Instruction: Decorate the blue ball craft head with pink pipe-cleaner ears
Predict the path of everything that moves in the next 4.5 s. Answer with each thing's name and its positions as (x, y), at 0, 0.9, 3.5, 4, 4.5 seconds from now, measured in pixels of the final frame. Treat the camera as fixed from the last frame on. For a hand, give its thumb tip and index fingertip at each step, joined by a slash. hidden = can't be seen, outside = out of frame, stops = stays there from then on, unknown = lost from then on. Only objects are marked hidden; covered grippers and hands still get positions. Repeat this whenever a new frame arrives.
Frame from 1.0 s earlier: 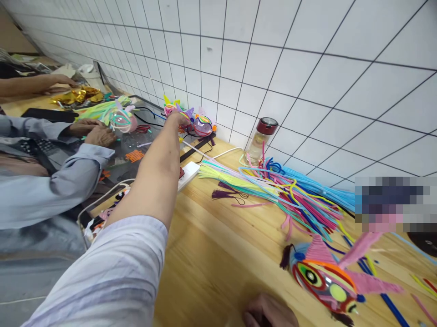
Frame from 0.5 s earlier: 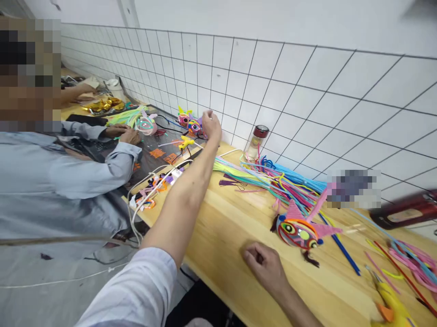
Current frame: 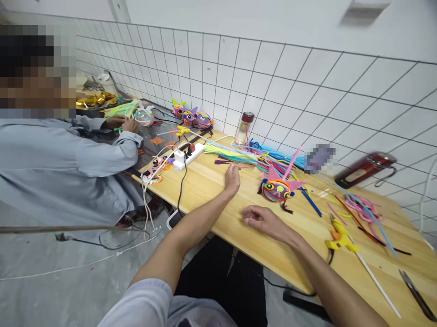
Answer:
right hand: (244, 219)/(243, 218) (313, 211)/(306, 207) unknown

